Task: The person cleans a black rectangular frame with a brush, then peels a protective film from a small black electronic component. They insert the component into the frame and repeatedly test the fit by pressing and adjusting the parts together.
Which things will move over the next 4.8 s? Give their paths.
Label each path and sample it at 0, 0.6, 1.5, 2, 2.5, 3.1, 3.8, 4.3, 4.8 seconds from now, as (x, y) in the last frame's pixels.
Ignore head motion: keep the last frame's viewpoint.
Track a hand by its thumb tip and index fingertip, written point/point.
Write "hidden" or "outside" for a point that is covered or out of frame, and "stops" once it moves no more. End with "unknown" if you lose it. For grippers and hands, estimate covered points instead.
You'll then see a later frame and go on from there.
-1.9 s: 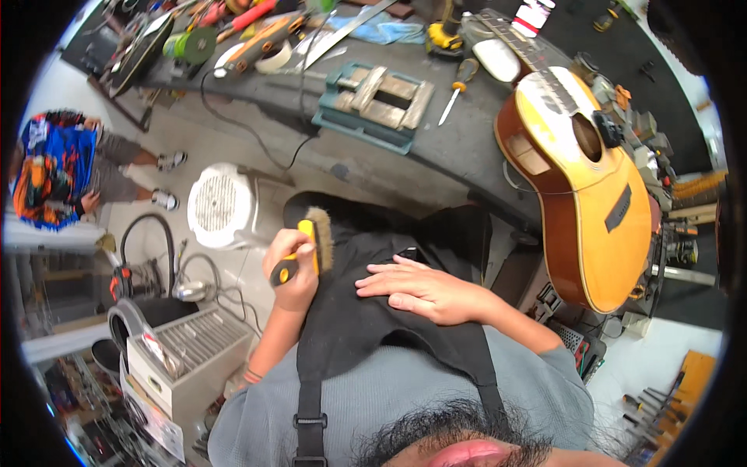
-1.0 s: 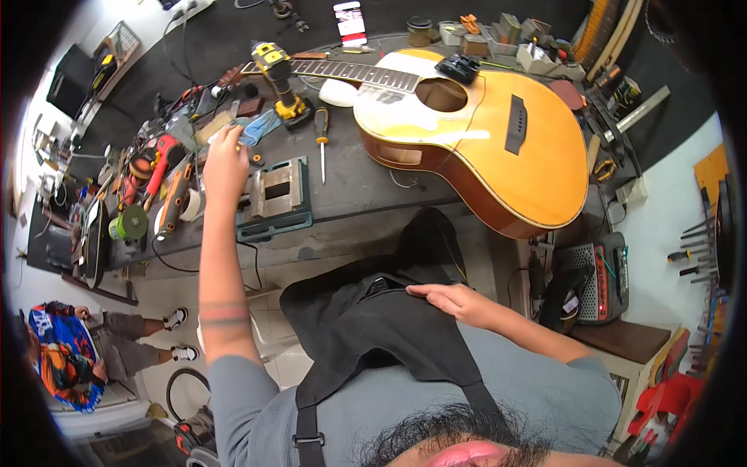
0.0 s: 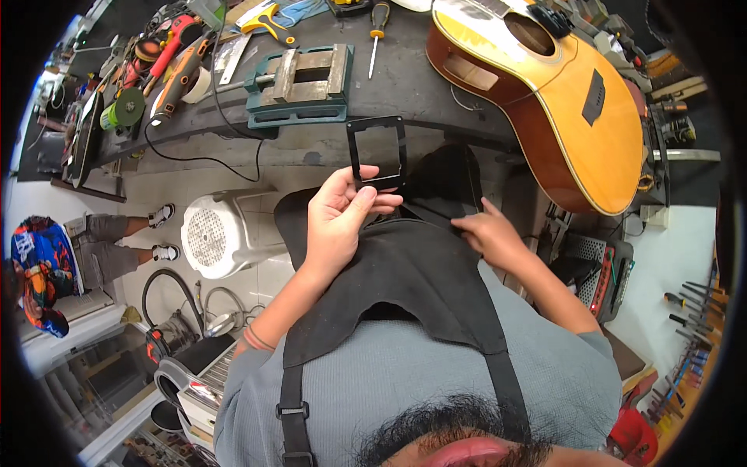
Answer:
black rectangular plastic frame: (378, 153) (393, 201) (442, 226) (463, 237) (442, 224) (388, 156) (392, 168) (401, 169) (409, 179)
left hand: (370, 189)/(375, 171) (366, 212)/(380, 205) (345, 245)/(371, 232) (443, 243)/(457, 237) (410, 212)/(433, 220) (381, 189)/(388, 164) (382, 198)/(386, 169) (389, 200)/(393, 165) (391, 215)/(395, 176)
right hand: (457, 232)/(445, 217) (406, 174)/(383, 176) (400, 246)/(372, 235) (465, 201)/(452, 185) (472, 177)/(467, 178) (425, 173)/(412, 149) (438, 160)/(424, 140) (432, 172)/(421, 135) (431, 172)/(421, 141)

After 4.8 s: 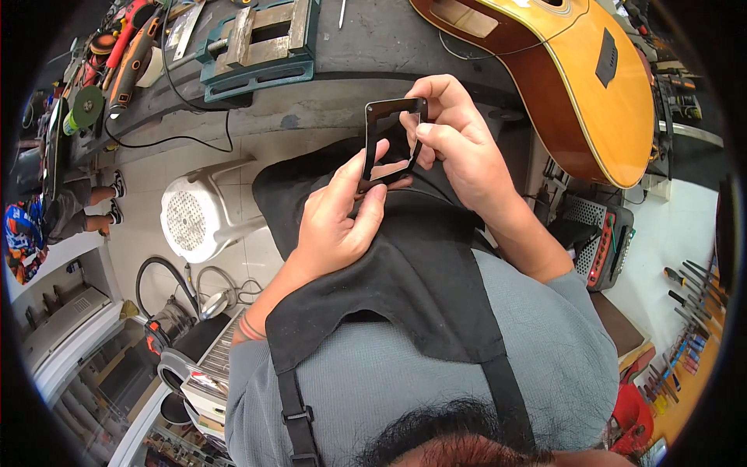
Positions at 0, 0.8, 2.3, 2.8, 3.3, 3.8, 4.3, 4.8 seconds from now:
black rectangular plastic frame: (393, 142) (370, 133) (393, 153) (390, 158) (394, 168) (396, 167) (397, 200) (406, 234)
left hand: (374, 186)/(376, 139) (356, 176)/(361, 133) (359, 165)/(369, 144) (369, 163)/(368, 152) (377, 177)/(375, 161) (378, 181)/(374, 169) (391, 209)/(390, 191) (383, 188)/(386, 205)
right hand: (420, 133)/(406, 95) (423, 149)/(418, 123) (406, 115)/(372, 126) (436, 147)/(424, 123) (416, 171)/(419, 159) (418, 181)/(425, 169) (418, 205)/(413, 189) (413, 180)/(417, 194)

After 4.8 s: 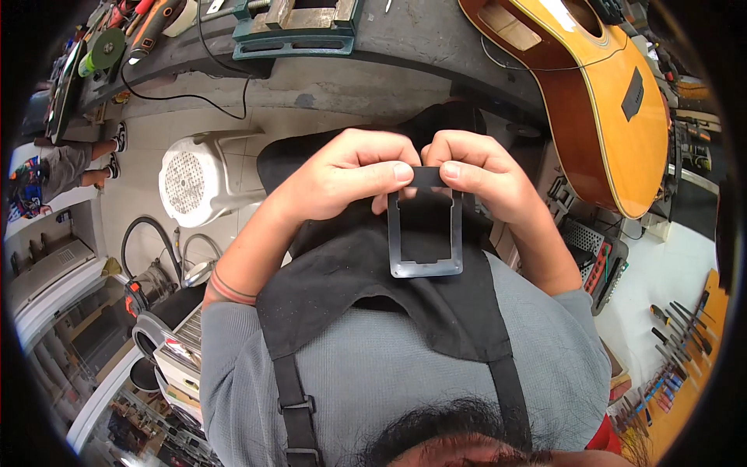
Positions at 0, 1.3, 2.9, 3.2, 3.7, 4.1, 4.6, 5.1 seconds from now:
black rectangular plastic frame: (425, 223) (415, 191) (453, 201) (456, 226) (420, 155) (410, 146) (406, 153) (408, 190)
left hand: (411, 172)/(408, 190) (391, 186)/(393, 175) (430, 212)/(412, 225) (433, 243)/(422, 244) (388, 176)/(381, 164) (375, 166)/(359, 149) (361, 164)/(352, 149) (405, 172)/(408, 135)
right hand: (442, 169)/(440, 185) (424, 188)/(426, 170) (437, 153)/(430, 176) (437, 181)/(436, 212) (430, 157)/(431, 147) (428, 160)/(427, 144) (424, 164)/(424, 145) (416, 163)/(397, 146)

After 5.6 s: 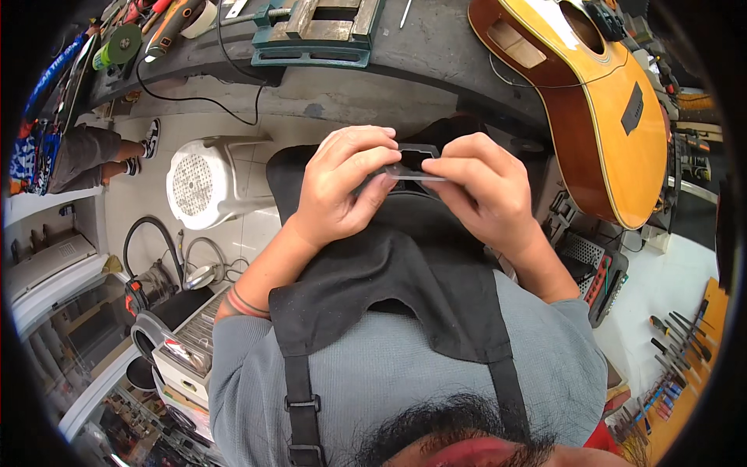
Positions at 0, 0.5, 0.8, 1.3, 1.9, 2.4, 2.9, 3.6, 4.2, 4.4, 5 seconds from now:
black rectangular plastic frame: (412, 163) (414, 160) (412, 174) (403, 184) (398, 159) (396, 166) (396, 161) (392, 155) (376, 149) (378, 148) (390, 147)
left hand: (391, 174)/(396, 155) (386, 177)/(391, 160) (382, 195)/(372, 188) (385, 205)/(358, 202) (375, 164)/(349, 179) (365, 191)/(344, 186) (372, 176)/(350, 178) (369, 171)/(344, 178) (364, 164)/(375, 151) (346, 158)/(345, 122) (359, 168)/(355, 155)
right hand: (428, 181)/(434, 167) (430, 182)/(454, 157) (427, 192)/(444, 175) (418, 199)/(440, 190) (410, 159)/(437, 165) (420, 184)/(445, 180) (411, 169)/(445, 170) (415, 166)/(443, 166) (414, 156)/(411, 140) (410, 164)/(415, 149) (423, 166)/(437, 151)

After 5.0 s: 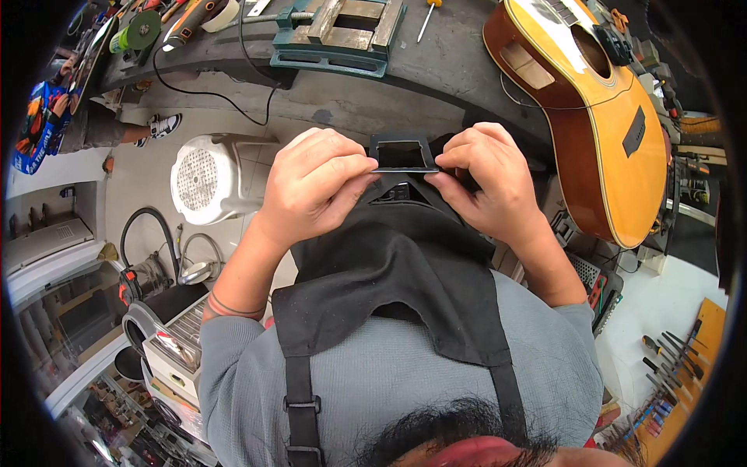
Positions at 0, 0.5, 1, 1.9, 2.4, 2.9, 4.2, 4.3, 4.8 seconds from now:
black rectangular plastic frame: (403, 156) (398, 160) (401, 165) (414, 188) (404, 169) (410, 167) (407, 163) (403, 164) (406, 194)
left hand: (371, 175)/(370, 161) (368, 179)/(368, 167) (387, 184)/(383, 171) (408, 200)/(392, 202) (400, 192)/(389, 181) (390, 191)/(386, 179) (387, 181)/(363, 186) (378, 184)/(354, 184) (383, 173)/(388, 162)
right hand: (432, 177)/(447, 163) (430, 179)/(446, 168) (428, 182)/(445, 175) (435, 202)/(452, 201) (430, 185)/(442, 165) (428, 185)/(441, 178) (409, 178)/(434, 177) (409, 183)/(431, 174) (433, 168)/(419, 169)

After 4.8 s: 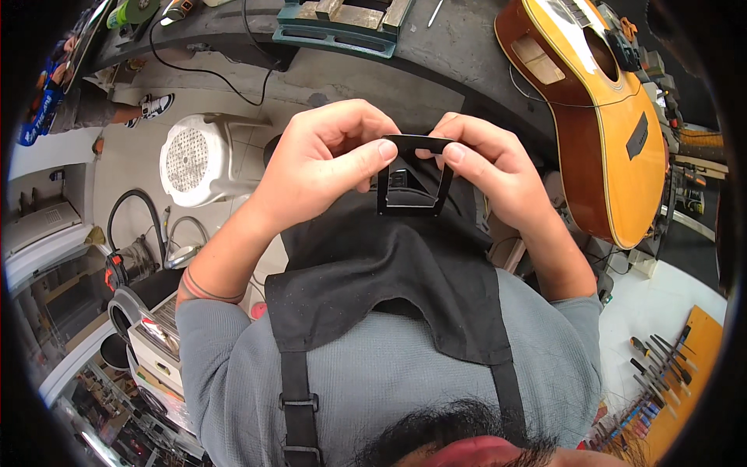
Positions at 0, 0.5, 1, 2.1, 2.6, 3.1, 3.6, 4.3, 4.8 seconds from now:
black rectangular plastic frame: (413, 176) (411, 183) (411, 157) (424, 157) (434, 175) (429, 169) (422, 153) stops
left hand: (391, 153)/(396, 142) (398, 152)/(389, 153) (393, 167)/(387, 153) (411, 173)/(412, 162) (416, 188)/(413, 184) (411, 181)/(410, 172) (388, 170)/(399, 155) (384, 170)/(393, 158) (393, 174)/(396, 162)
right hand: (443, 152)/(428, 152) (435, 147)/(417, 153) (424, 167)/(431, 156) (438, 172)/(451, 160) (452, 186)/(467, 186) (442, 183)/(465, 179) (430, 183)/(441, 159) (434, 186)/(447, 167) (442, 175)/(460, 158)

